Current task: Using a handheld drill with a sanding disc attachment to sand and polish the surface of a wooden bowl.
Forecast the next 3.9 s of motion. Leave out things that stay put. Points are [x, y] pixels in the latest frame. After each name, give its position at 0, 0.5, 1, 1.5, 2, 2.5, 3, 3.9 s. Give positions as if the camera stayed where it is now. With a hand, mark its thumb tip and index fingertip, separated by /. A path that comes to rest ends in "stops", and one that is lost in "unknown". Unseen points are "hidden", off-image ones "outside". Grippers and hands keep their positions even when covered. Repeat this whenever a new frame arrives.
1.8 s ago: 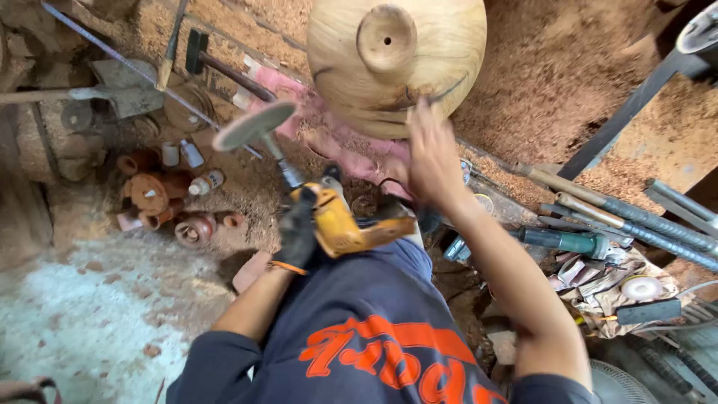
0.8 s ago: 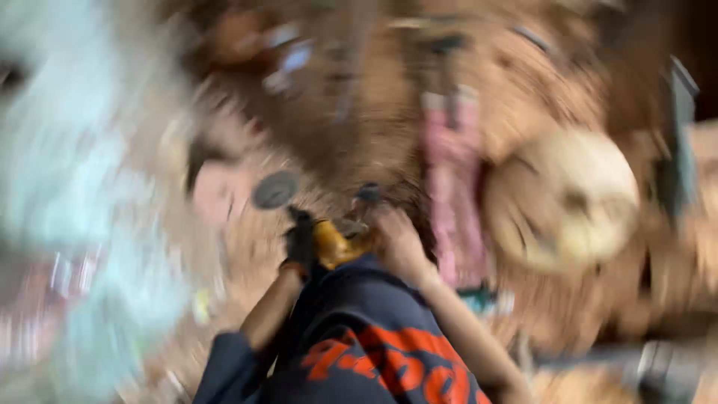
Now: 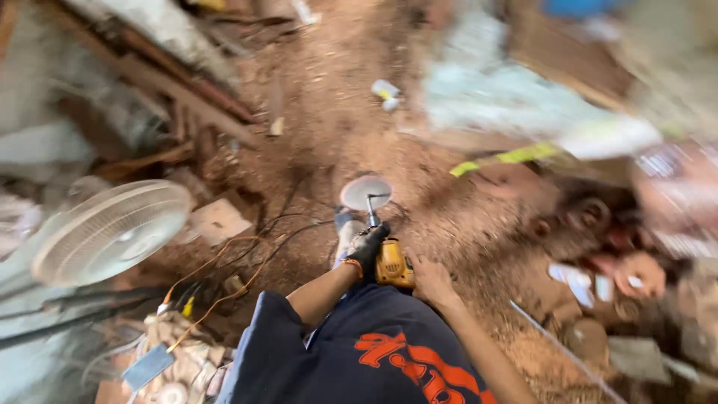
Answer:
yellow corded drill with sanding disc: [388, 257] [354, 136] [367, 34] outside outside outside outside outside
left hand: [385, 224]/[390, 235] [354, 113]/[361, 126] outside/[369, 9] outside outside outside outside outside
right hand: [417, 292]/[407, 248] [357, 151]/[367, 106] [383, 63]/[383, 27] outside outside outside outside outside

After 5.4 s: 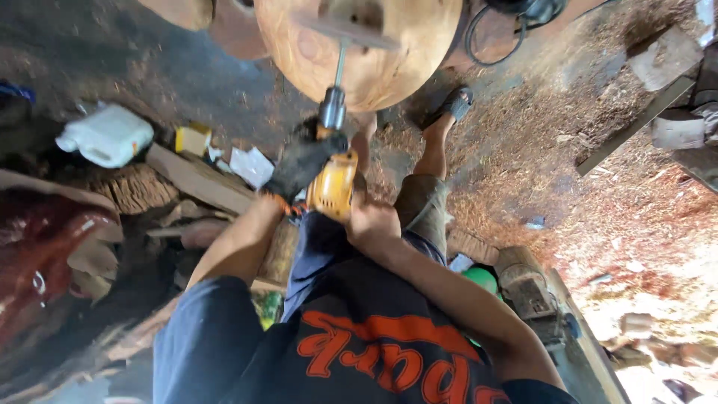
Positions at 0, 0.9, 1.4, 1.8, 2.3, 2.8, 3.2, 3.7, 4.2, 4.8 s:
yellow corded drill with sanding disc: [333, 177] [320, 212] [324, 214] [349, 209] [444, 101] [478, 38] [492, 16] [500, 2] [497, 13] [481, 44]
left hand: [346, 138]/[342, 133] [302, 199]/[322, 203] [309, 199]/[320, 204] [342, 216]/[342, 210] [429, 85]/[424, 71] [425, 31]/[449, 21] [463, 22]/[474, 10] [460, 4]/outside [429, 21]/[461, 0] [454, 38]/[444, 31]
right hand: [354, 218]/[361, 197] [362, 9]/[362, 30] [350, 27]/[356, 21] [376, 213]/[360, 165] [500, 113]/[496, 102] outside outside outside outside [537, 7]/[548, 11]

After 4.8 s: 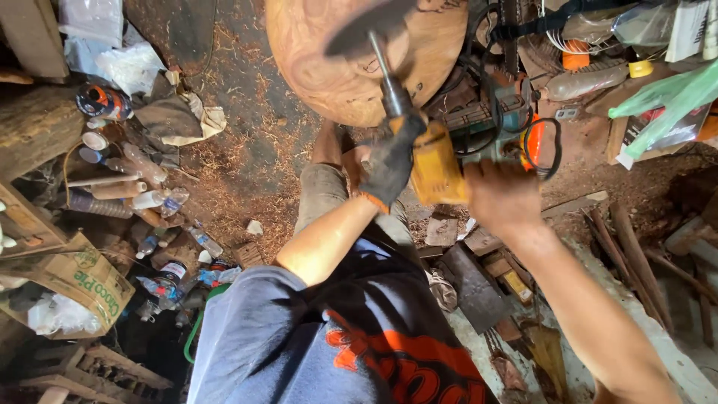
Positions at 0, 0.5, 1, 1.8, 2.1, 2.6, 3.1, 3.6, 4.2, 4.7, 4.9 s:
yellow corded drill with sanding disc: [431, 155] [419, 152] [391, 170] [330, 147] [318, 139] [314, 129] [315, 128] [317, 119] [314, 140] [314, 146] [315, 165]
left hand: [416, 132]/[413, 120] [411, 122]/[408, 119] [391, 142]/[400, 130] [364, 133]/[360, 109] [331, 144]/[336, 127] [319, 138]/[324, 129] [332, 131]/[339, 115] [325, 130]/[333, 111] [325, 121]/[317, 101] [320, 137]/[317, 126] [321, 136]/[320, 126]
right hand: [479, 172]/[481, 180] [464, 178]/[465, 179] [421, 205]/[421, 193] [325, 178]/[339, 170] [320, 160]/[325, 169] [320, 156]/[329, 156] [312, 163]/[319, 162] [315, 152]/[325, 154] [308, 169]/[319, 173] [311, 185]/[333, 175] [318, 199]/[332, 187]

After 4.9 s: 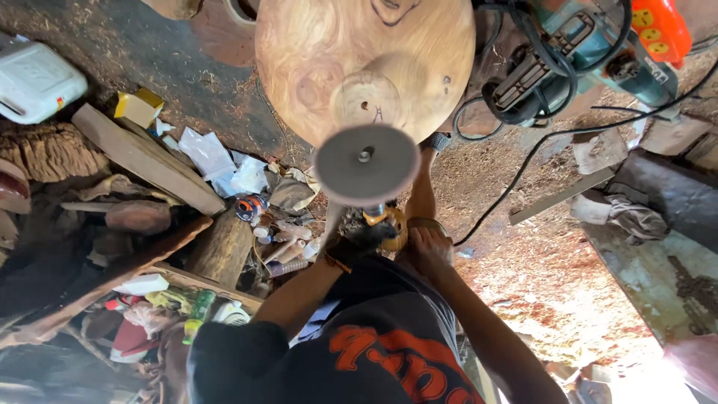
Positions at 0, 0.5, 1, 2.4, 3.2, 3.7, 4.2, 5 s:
yellow corded drill with sanding disc: [386, 222] [392, 215] [401, 212] [468, 259] [338, 264] [330, 249] [336, 245] [495, 176]
left hand: [374, 204]/[372, 190] [376, 209]/[382, 195] [380, 195]/[392, 180] [445, 236]/[454, 209] [311, 249]/[322, 245] [303, 235]/[315, 230] [309, 234]/[327, 229] [453, 150]/[458, 141]
right hand: [406, 244]/[413, 227] [411, 238]/[419, 227] [435, 249]/[443, 238] [532, 288]/[529, 284] [367, 100]/[372, 101] [369, 112]/[373, 107] [368, 164]/[375, 141] [536, 212]/[500, 205]

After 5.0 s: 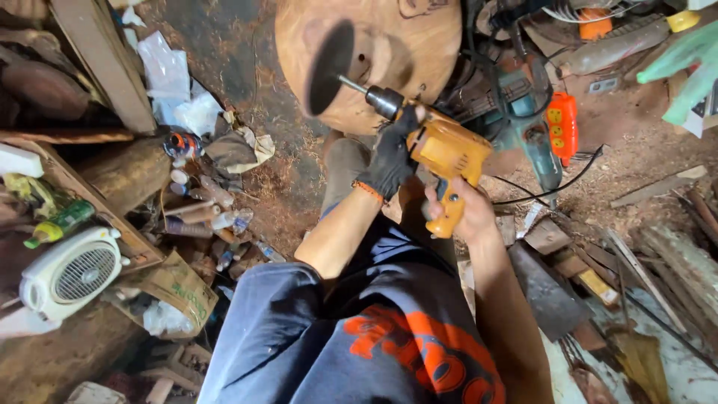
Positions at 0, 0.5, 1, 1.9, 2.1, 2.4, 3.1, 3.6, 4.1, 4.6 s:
yellow corded drill with sanding disc: [439, 144] [468, 135] [457, 133] [442, 127] [447, 125] [444, 124] [439, 138] [438, 133] [451, 139] [444, 139]
left hand: [416, 112]/[421, 110] [445, 101]/[453, 106] [441, 103]/[444, 107] [413, 91]/[419, 88] [421, 91]/[424, 92] [414, 87]/[423, 89] [413, 91]/[417, 94] [408, 90]/[409, 86] [429, 101]/[437, 97] [416, 106]/[427, 97]
right hand: [459, 178]/[434, 170] [476, 170]/[464, 165] [464, 168]/[454, 165] [450, 167]/[442, 159] [455, 165]/[447, 159] [449, 162]/[443, 157] [444, 183]/[438, 168] [442, 176]/[437, 156] [452, 177]/[447, 167] [445, 176]/[441, 167]

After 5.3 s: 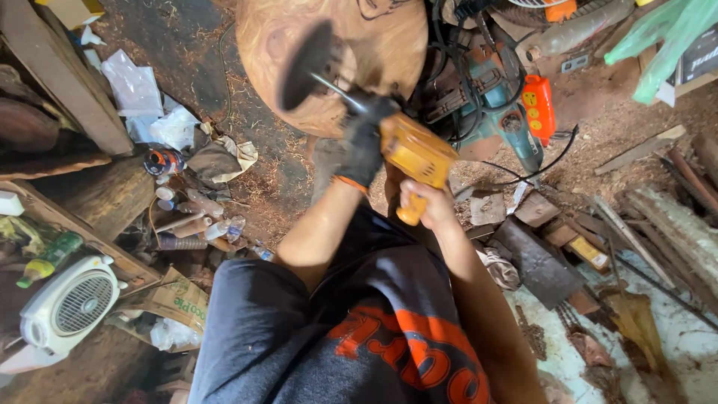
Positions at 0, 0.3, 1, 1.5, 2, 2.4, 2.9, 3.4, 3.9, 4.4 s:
yellow corded drill with sanding disc: [409, 146] [418, 185] [296, 195] [302, 200] [303, 215] [297, 235] [365, 308] [490, 321] [633, 339] outside
left hand: [378, 110]/[390, 105] [398, 151]/[407, 148] [314, 167]/[317, 160] [316, 162]/[319, 161] [318, 179]/[321, 181] [305, 199]/[321, 195] [358, 259]/[366, 233] [507, 311]/[513, 295] [657, 334]/[671, 316] outside
right hand: [410, 183]/[407, 172] [418, 222]/[423, 205] [316, 224]/[317, 191] [316, 234]/[317, 196] [326, 247]/[316, 204] [324, 270]/[309, 225] [370, 368]/[414, 351] outside [643, 380]/[643, 372] outside

